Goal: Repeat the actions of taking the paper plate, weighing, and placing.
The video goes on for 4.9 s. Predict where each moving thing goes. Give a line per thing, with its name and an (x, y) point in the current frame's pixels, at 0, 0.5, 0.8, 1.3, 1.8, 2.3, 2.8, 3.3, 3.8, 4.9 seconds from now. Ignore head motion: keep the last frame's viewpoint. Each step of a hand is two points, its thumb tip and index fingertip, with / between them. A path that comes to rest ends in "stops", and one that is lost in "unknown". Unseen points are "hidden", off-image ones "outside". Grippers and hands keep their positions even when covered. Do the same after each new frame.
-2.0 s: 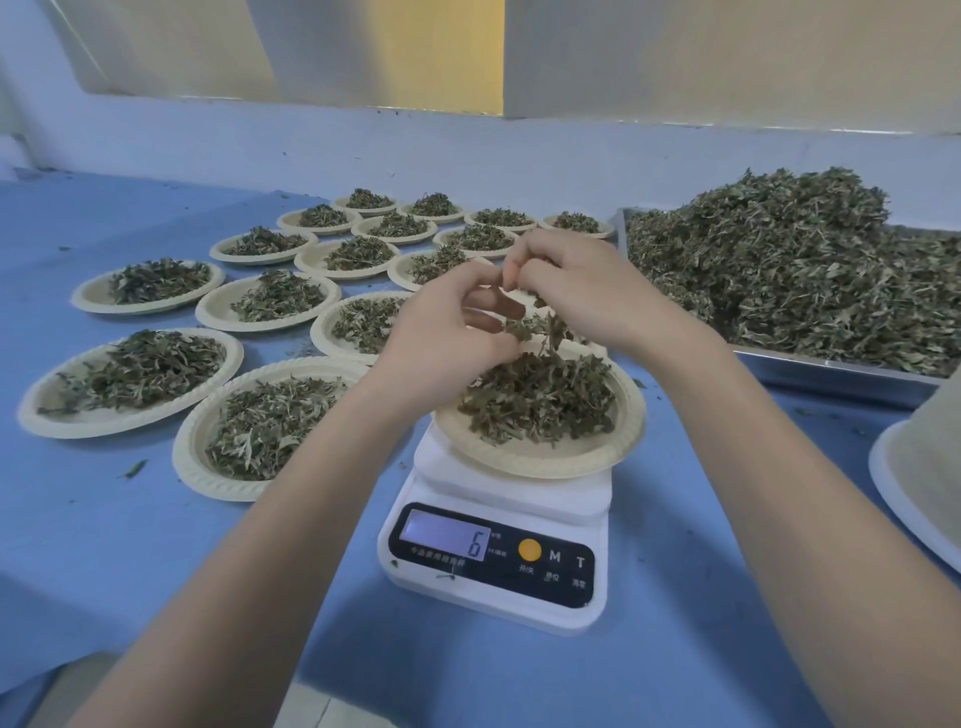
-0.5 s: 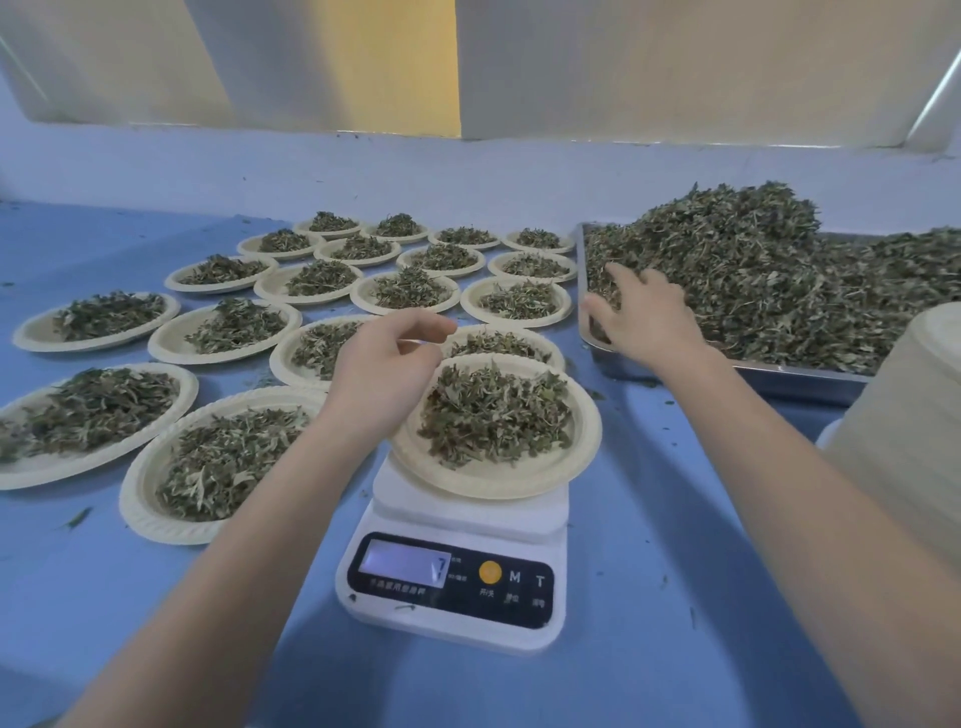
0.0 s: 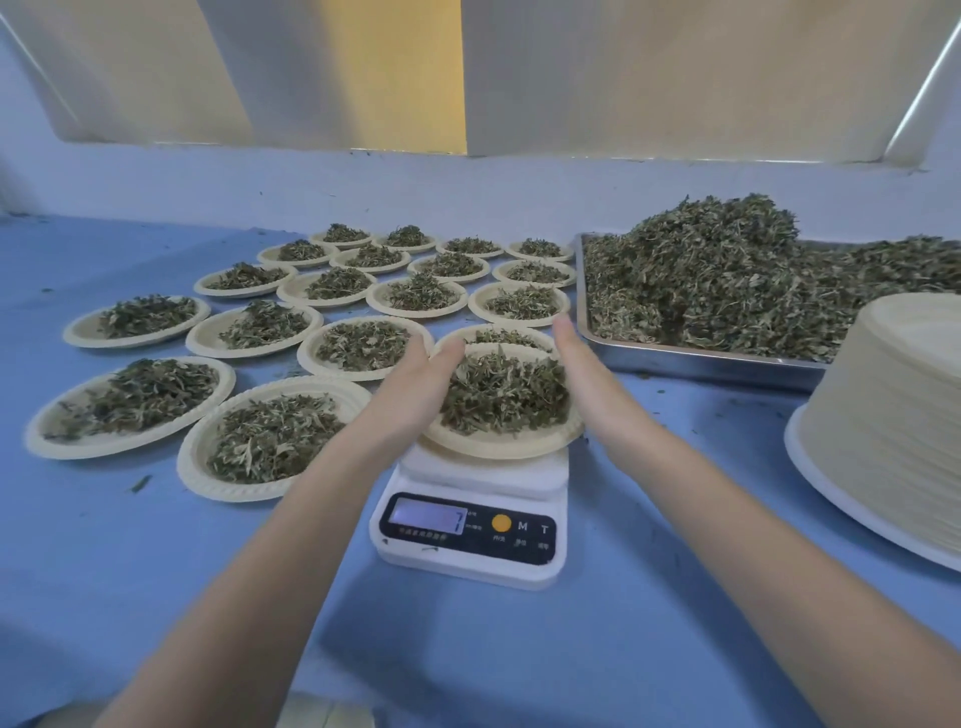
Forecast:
paper plate with dried leaves: (503, 399) (333, 302) (106, 275) outside (21, 381) stops
beige paper plate: (923, 333) (923, 333) (923, 333) (923, 333) (923, 333) (923, 333) (923, 333) outside outside outside
left hand: (458, 329)/(422, 322) (251, 271)/(252, 240) outside outside outside (218, 213)/(230, 180) (733, 244)/(767, 233) (857, 329)/(885, 319) (824, 254)/(847, 242) (853, 257)/(879, 227)
right hand: (557, 306)/(553, 311) (378, 209)/(386, 231) (140, 204)/(173, 232) outside/(48, 321) outside/(55, 306) (215, 198)/(239, 194) (737, 214)/(735, 244) outside/(929, 289) (955, 233)/(923, 222) outside/(937, 213)

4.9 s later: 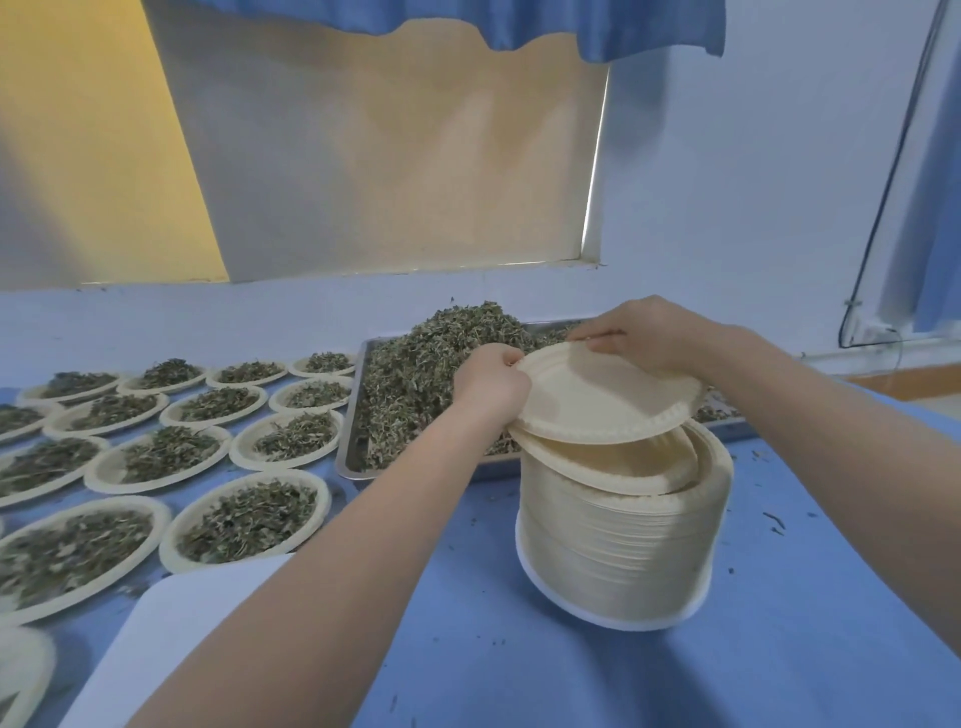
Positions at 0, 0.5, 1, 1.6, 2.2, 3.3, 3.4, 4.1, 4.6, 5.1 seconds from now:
beige paper plate: (604, 392) (421, 400) (231, 600) (241, 611) stops
beige paper plate: (608, 455) (548, 410) stops
left hand: (511, 380)/(527, 351) (324, 385)/(353, 353) (132, 574)/(166, 533) outside/(3, 564) outside outside outside (50, 520)/(82, 464) (369, 426)/(378, 416) (390, 444)/(389, 424)
right hand: (587, 337)/(564, 333) (429, 349)/(413, 344) (258, 518)/(258, 525) (356, 458)/(333, 466) (359, 458)/(335, 465) outside/(314, 516) outside/(328, 507) (328, 450)/(361, 426) (376, 387)/(420, 356) (397, 447)/(416, 441)

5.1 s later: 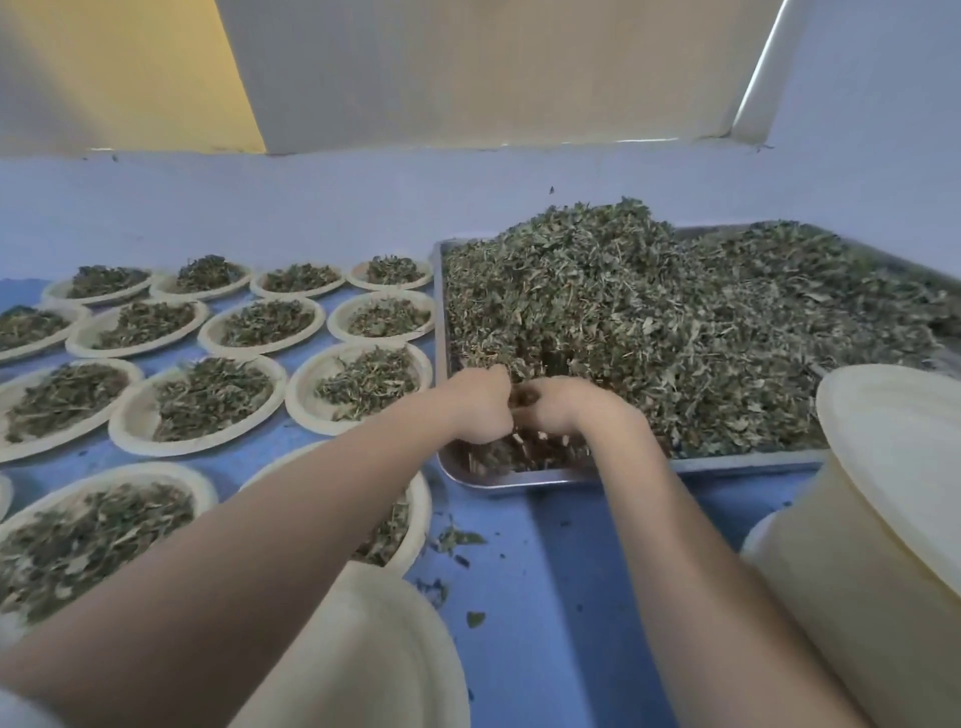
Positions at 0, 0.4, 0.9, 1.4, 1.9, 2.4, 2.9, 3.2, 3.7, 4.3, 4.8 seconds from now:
handful of dried leaves: hidden hidden hidden hidden hidden (514, 382) (441, 362) (317, 561) outside stops
left hand: (501, 412)/(494, 378) (483, 408)/(480, 370) (509, 428)/(506, 400) (480, 413)/(501, 428) (497, 404)/(498, 373) (477, 392)/(482, 368) (393, 360)/(432, 369) (146, 520)/(202, 550) (30, 670)/(118, 605) (222, 557)/(256, 537) (189, 515)/(241, 501)
right hand: (503, 409)/(522, 396) (482, 385)/(477, 389) (582, 385)/(617, 371) (465, 437)/(483, 396) (484, 440)/(480, 425) (528, 352)/(530, 355) (417, 330)/(408, 327) (250, 564)/(233, 551) outside outside (451, 403)/(468, 363)

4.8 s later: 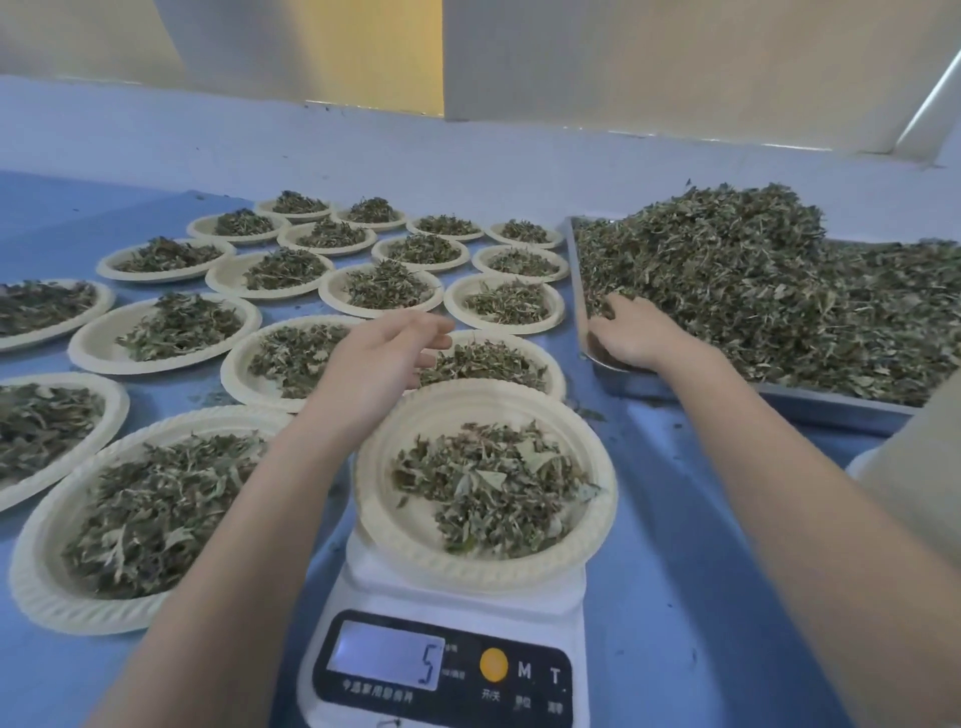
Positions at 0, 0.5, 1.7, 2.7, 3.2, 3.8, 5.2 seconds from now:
left hand: (431, 312)/(456, 320) (420, 315)/(452, 323) (404, 320)/(439, 326) (404, 326)/(422, 318) (400, 320)/(418, 319) (420, 340)/(433, 333) (431, 339)/(440, 325)
right hand: (590, 319)/(604, 295) (595, 305)/(590, 301) (600, 338)/(626, 358) (423, 331)/(426, 386) (518, 308)/(470, 277) (529, 303)/(476, 315) (625, 309)/(641, 294)

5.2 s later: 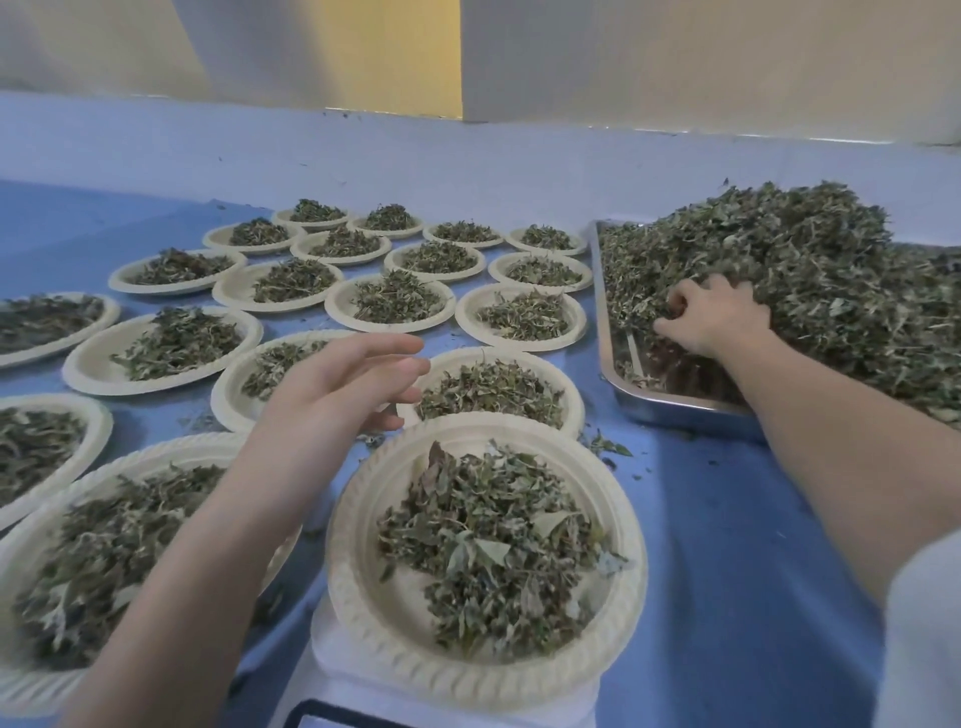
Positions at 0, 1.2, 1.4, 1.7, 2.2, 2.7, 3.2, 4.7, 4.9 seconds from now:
beige paper plate: (486, 555) (486, 555) (486, 555) (486, 555) (492, 543) (417, 428) (53, 281) (236, 204) (238, 206)
handful of dried leaves: (493, 555) (493, 555) (493, 555) (493, 555) (493, 555) (415, 431) (42, 277) (231, 200) (236, 202)
left hand: (420, 370)/(436, 349) (408, 364)/(420, 354) (411, 368)/(423, 355) (426, 370)/(436, 355) (415, 431)/(398, 373) (312, 345)/(289, 306) outside (137, 200)/(146, 215) (131, 179)/(143, 195)
right hand: (653, 323)/(672, 306) (674, 304)/(683, 330) (685, 313)/(693, 335) (619, 316)/(629, 311) (639, 372)/(620, 342) (547, 256)/(520, 273) (164, 242)/(152, 258) (221, 192)/(237, 205) (205, 181)/(221, 197)

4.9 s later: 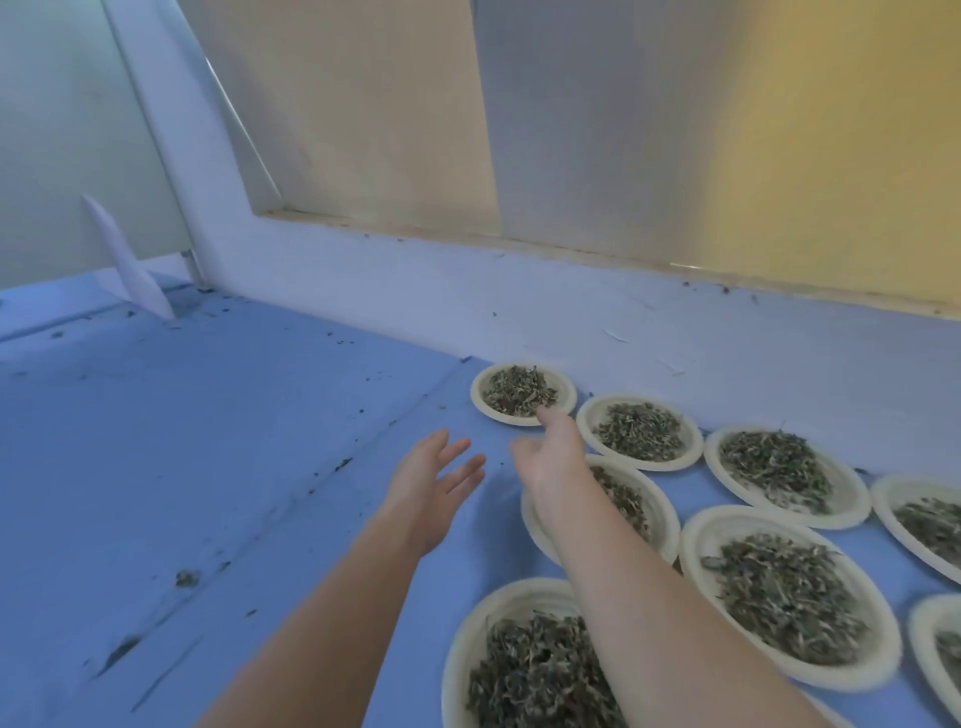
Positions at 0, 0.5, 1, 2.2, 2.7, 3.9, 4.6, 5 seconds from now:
left hand: (448, 434)/(446, 435) (530, 637)/(532, 599) unknown
right hand: (531, 414)/(533, 419) (660, 578)/(608, 605) unknown

